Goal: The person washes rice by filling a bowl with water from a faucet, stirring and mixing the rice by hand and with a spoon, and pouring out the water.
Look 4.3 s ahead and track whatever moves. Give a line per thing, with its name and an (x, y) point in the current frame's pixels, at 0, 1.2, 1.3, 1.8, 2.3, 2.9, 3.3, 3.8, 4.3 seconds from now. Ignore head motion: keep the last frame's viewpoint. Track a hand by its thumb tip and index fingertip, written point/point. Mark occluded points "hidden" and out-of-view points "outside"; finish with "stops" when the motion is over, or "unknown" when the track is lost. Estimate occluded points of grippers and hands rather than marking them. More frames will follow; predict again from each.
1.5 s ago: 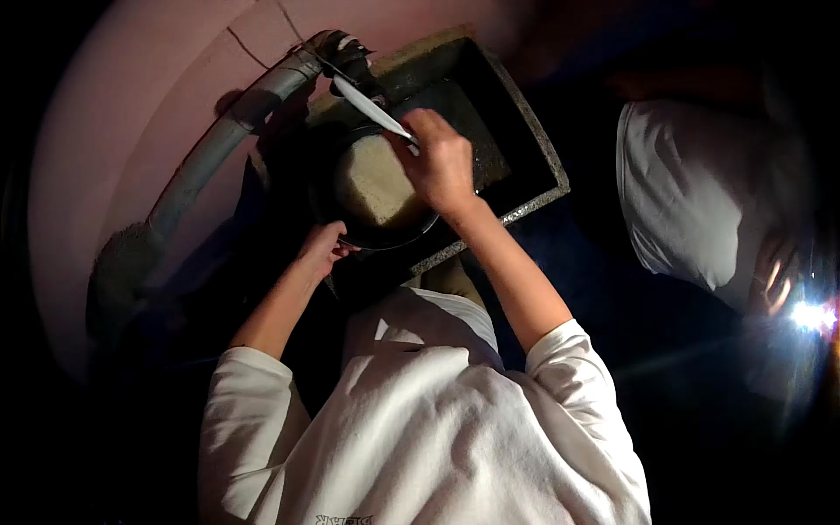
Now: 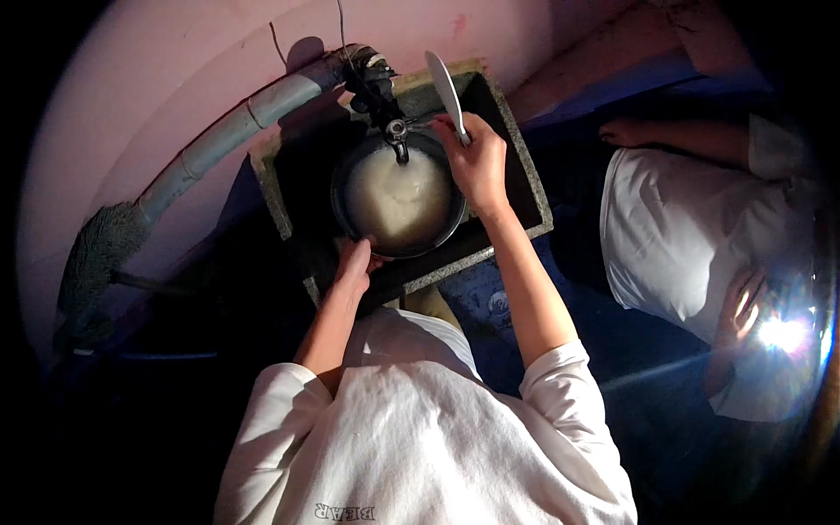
dark round bowl of rice: (399, 196) (441, 223) (452, 232) (491, 251) (487, 251) stops
white plastic rice paddle: (449, 100) (481, 186) (497, 204) (484, 258) (511, 256) stops
metal faucet lever: (417, 126) (401, 143) stops
left hand: (372, 237)/(375, 232) (400, 256)/(396, 256) (413, 267)/(417, 269) (442, 274)/(445, 281) (440, 273)/(445, 279) (439, 274)/(442, 279) (438, 275)/(442, 280) (438, 278)/(440, 274) (437, 278)/(436, 263)
right hand: (443, 125)/(446, 121) (470, 215)/(473, 208) (489, 236)/(490, 236) (481, 285)/(483, 278) (486, 264)/(488, 223) (486, 256)/(491, 247) (463, 271)/(496, 241) (453, 255)/(458, 238) (451, 260)/(489, 234)

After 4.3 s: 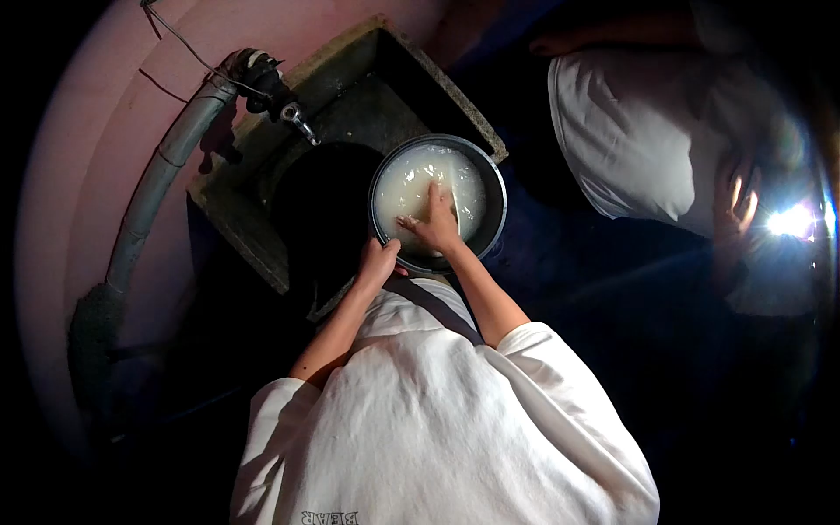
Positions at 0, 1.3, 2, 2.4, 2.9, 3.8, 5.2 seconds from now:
left hand: (395, 243)/(391, 228) (392, 242)/(391, 227) (392, 244)/(392, 231) (393, 244)/(390, 228) (393, 240)/(399, 247) (396, 243)/(400, 239) (396, 246)/(399, 255)
right hand: (403, 221)/(435, 182) (394, 227)/(395, 195) (403, 238)/(399, 191) (411, 200)/(416, 188) (412, 238)/(424, 210) (398, 225)/(401, 176) (433, 228)/(449, 215)

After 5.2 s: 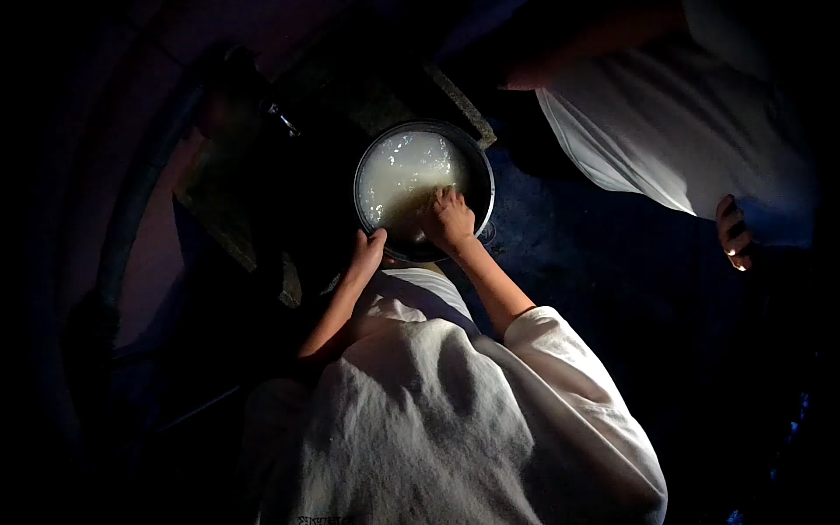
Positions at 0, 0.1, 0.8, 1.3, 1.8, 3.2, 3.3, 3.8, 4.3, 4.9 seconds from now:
left hand: (379, 232)/(382, 240) (377, 232)/(377, 239) (382, 233)/(387, 243) (383, 231)/(389, 240) (381, 232)/(385, 242) (380, 233)/(382, 223) (377, 230)/(380, 227) (380, 232)/(388, 233) (378, 230)/(379, 221) (380, 230)/(386, 224)
right hand: (416, 215)/(433, 201) (418, 220)/(434, 189) (413, 208)/(427, 201) (377, 207)/(377, 183) (389, 187)/(396, 152) (380, 180)/(386, 165) (385, 165)/(392, 168) (408, 231)/(400, 203) (375, 187)/(385, 167) (420, 200)/(425, 190)

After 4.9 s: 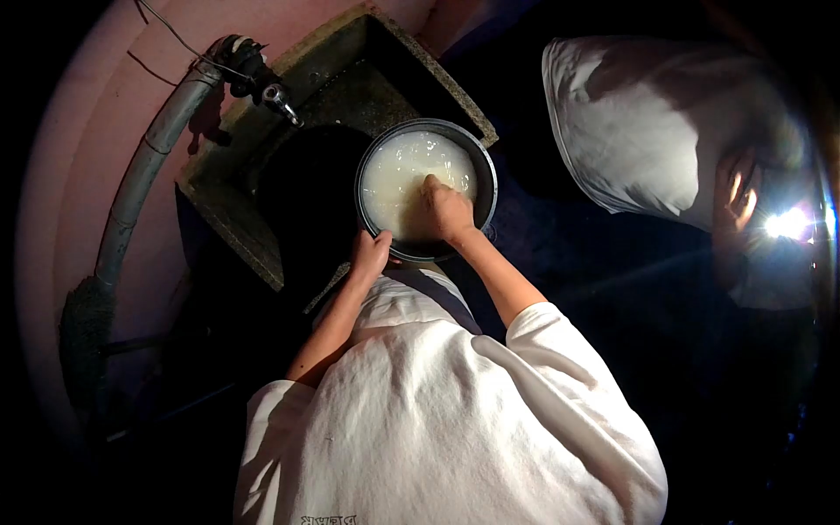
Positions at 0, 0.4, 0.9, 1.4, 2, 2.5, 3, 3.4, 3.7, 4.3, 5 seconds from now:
right hand: (425, 200)/(429, 191) (393, 224)/(414, 191) (399, 166)/(408, 169) (383, 217)/(400, 169) (392, 188)/(397, 149) (413, 207)/(413, 192) (400, 222)/(388, 179) (434, 215)/(442, 192) (395, 225)/(409, 200) (402, 174)/(414, 156) (413, 189)/(421, 180)

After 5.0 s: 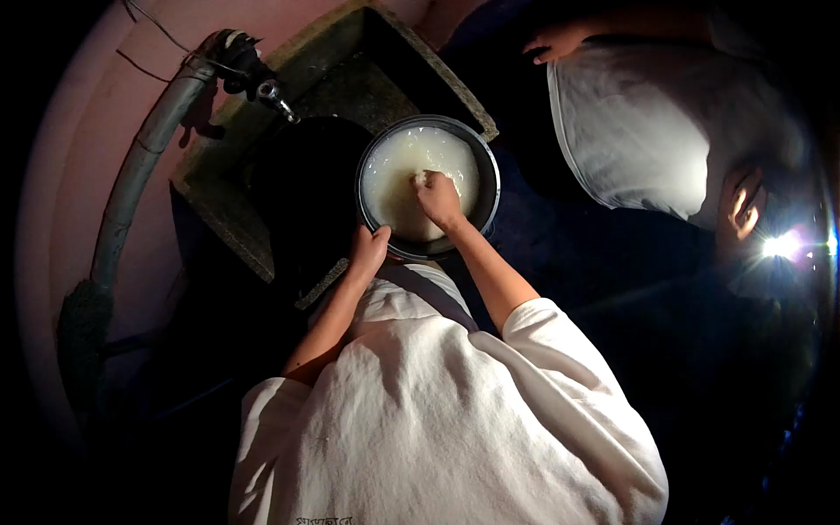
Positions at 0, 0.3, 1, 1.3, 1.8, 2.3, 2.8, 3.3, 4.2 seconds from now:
left hand: (385, 233)/(387, 221) (381, 228)/(378, 212) (383, 229)/(377, 213) (385, 232)/(381, 214) (382, 231)/(381, 217) (384, 229)/(377, 206) (383, 231)/(379, 210) (383, 230)/(382, 216) (385, 234)/(389, 224)
right hand: (412, 185)/(420, 175) (385, 210)/(388, 162) (419, 220)/(432, 192) (383, 199)/(380, 183) (450, 169)/(451, 144) (404, 200)/(400, 168) (432, 190)/(438, 157) (399, 209)/(400, 184) (396, 196)/(401, 162)

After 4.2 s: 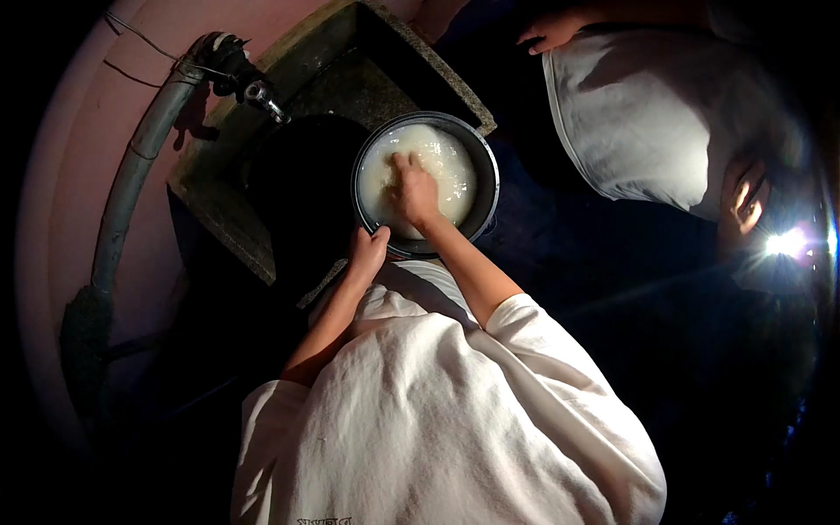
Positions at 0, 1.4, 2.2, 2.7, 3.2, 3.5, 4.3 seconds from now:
dark round bowl of rice: (425, 185) (401, 183) (332, 180) (307, 181) (291, 179) (284, 184) (276, 197)
white plastic rice paddle: hidden hidden (314, 146) (287, 148) (347, 112) (377, 139) (360, 167)
left hand: (383, 232)/(387, 222) (363, 229)/(364, 227) (301, 232)/(304, 228) (275, 233)/(282, 228) (255, 222)/(261, 221) (247, 224)/(252, 223) (236, 232)/(238, 233)
right hand: (393, 193)/(397, 159) (427, 167)/(426, 151) (350, 161)/(352, 156) (323, 164)/(319, 150) (357, 135)/(357, 135) (358, 165)/(362, 162) (343, 193)/(340, 183)

